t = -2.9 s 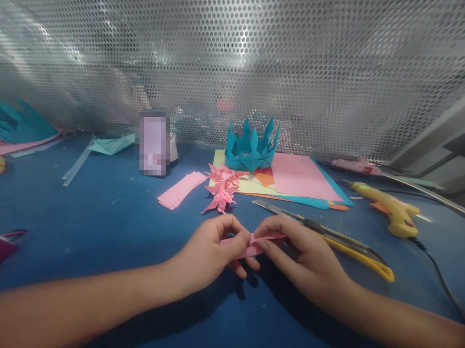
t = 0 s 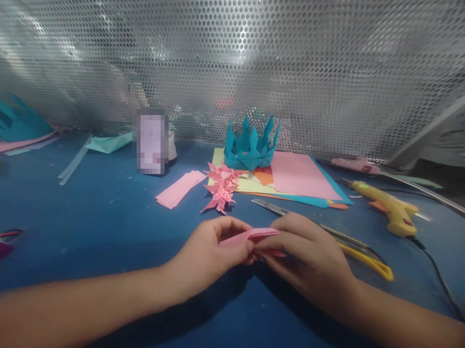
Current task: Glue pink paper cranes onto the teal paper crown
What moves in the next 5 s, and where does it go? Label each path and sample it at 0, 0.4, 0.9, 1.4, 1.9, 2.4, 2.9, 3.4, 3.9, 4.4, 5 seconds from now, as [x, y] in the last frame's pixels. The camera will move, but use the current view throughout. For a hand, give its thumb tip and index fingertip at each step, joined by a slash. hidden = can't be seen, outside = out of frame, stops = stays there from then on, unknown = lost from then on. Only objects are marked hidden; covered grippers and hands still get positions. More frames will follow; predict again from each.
folded pink paper piece: [251, 238] [248, 231] [246, 226] [240, 227] [241, 227] [247, 233] [244, 245] [242, 249] [242, 249] [243, 242] [249, 249]
left hand: [264, 242]/[258, 239] [258, 229]/[254, 234] [253, 226]/[248, 227] [248, 222]/[247, 224] [251, 223]/[251, 223] [252, 222]/[254, 227] [256, 257]/[251, 239] [252, 258]/[249, 237] [252, 260]/[249, 240] [258, 242]/[245, 234] [258, 240]/[248, 240]
right hand: [262, 246]/[256, 248] [263, 248]/[255, 242] [265, 244]/[258, 227] [271, 252]/[248, 235] [267, 250]/[252, 241] [267, 250]/[258, 232] [258, 254]/[256, 251] [256, 255]/[256, 253] [257, 256]/[256, 256] [259, 250]/[253, 247] [261, 251]/[257, 257]

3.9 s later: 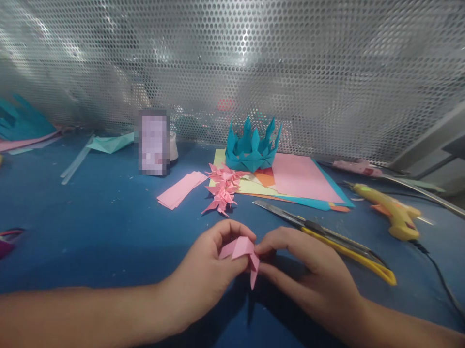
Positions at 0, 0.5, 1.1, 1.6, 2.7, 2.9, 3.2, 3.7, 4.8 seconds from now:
folded pink paper piece: [244, 251] [245, 244] [251, 252] [254, 256] [257, 260] [259, 261] [257, 260] [251, 249] [253, 254]
left hand: [254, 263]/[251, 243] [260, 245]/[247, 236] [261, 243]/[251, 243] [267, 253]/[251, 246] [269, 247]/[258, 247] [271, 250]/[259, 250] [271, 247]/[258, 248] [266, 253]/[254, 243] [265, 262]/[249, 246]
right hand: [259, 258]/[259, 259] [261, 253]/[255, 250] [263, 253]/[260, 259] [263, 260]/[261, 261] [270, 242]/[274, 260] [267, 240]/[278, 263] [267, 238]/[277, 265] [266, 240]/[270, 255] [263, 267]/[257, 244]

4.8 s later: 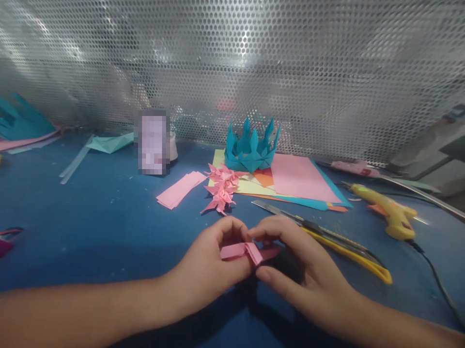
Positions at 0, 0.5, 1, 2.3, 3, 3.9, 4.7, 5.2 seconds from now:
folded pink paper piece: [251, 252] [250, 251] [252, 254] [256, 246] [257, 253] [249, 245] [250, 242] [254, 237]
left hand: [262, 260]/[247, 245] [265, 258]/[248, 248] [266, 265]/[251, 248] [259, 235]/[249, 242] [268, 248]/[244, 242] [259, 247]/[242, 235] [263, 244]/[246, 226] [265, 245]/[254, 247]
right hand: [260, 264]/[254, 242] [268, 260]/[256, 252] [273, 262]/[269, 273] [260, 244]/[264, 248] [257, 253]/[262, 260] [258, 244]/[259, 254] [254, 254]/[262, 275] [254, 252]/[259, 274]

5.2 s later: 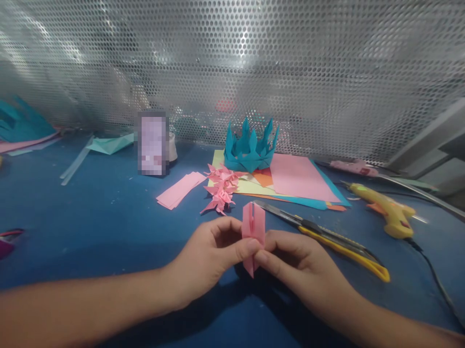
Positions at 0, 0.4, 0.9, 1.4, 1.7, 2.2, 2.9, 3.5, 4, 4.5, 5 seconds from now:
folded pink paper piece: [253, 237] [255, 249] [257, 236] [255, 244] [254, 246] [255, 253] [259, 254] [248, 236] [252, 238] [252, 238] [249, 234]
left hand: [263, 244]/[252, 246] [262, 253]/[244, 253] [258, 235]/[253, 242] [256, 232]/[248, 243] [257, 236]/[246, 244] [262, 240]/[248, 249] [267, 252]/[256, 254] [249, 226]/[244, 232] [258, 234]/[262, 234] [262, 243]/[260, 240] [256, 233]/[254, 232]
right hand: [252, 251]/[258, 274] [263, 244]/[265, 223] [269, 238]/[263, 233] [265, 243]/[259, 243] [263, 247]/[256, 248] [260, 250]/[254, 250] [258, 252]/[261, 253] [267, 242]/[260, 247] [262, 246]/[265, 252] [264, 244]/[262, 251] [266, 244]/[259, 248]

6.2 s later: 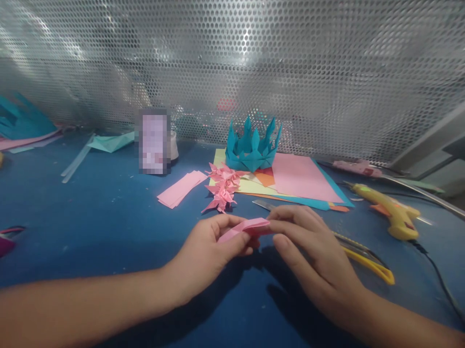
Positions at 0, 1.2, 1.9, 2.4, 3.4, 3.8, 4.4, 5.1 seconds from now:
folded pink paper piece: [249, 229] [251, 232] [250, 254] [247, 255] [255, 257] [257, 258] [258, 252] [255, 251]
left hand: [258, 233]/[256, 228] [256, 226]/[259, 228] [263, 250]/[254, 248] [264, 257]/[254, 249] [273, 252]/[252, 251] [271, 262]/[256, 255] [270, 250]/[255, 251] [265, 252]/[256, 255]
right hand: [276, 238]/[257, 227] [263, 242]/[263, 225] [263, 249]/[263, 257] [262, 252]/[260, 257] [261, 255]/[264, 262] [263, 261]/[268, 268] [270, 252]/[268, 254] [270, 246]/[286, 255]

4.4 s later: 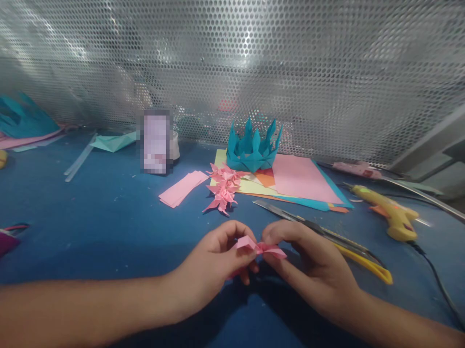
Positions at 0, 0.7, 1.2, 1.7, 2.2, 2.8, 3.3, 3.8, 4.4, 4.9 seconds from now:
left hand: [270, 247]/[255, 249] [265, 250]/[256, 253] [264, 243]/[256, 251] [271, 255]/[257, 260] [264, 257]/[252, 257] [259, 273]/[259, 267] [269, 271]/[258, 265] [263, 249]/[250, 259] [258, 247]/[248, 252] [268, 250]/[253, 252]
right hand: [270, 250]/[268, 252] [270, 244]/[286, 253] [263, 244]/[271, 242] [264, 250]/[275, 263] [262, 249]/[271, 262] [270, 260]/[263, 265] [272, 261]/[271, 268] [260, 247]/[258, 245] [259, 243]/[262, 251] [260, 240]/[265, 254]

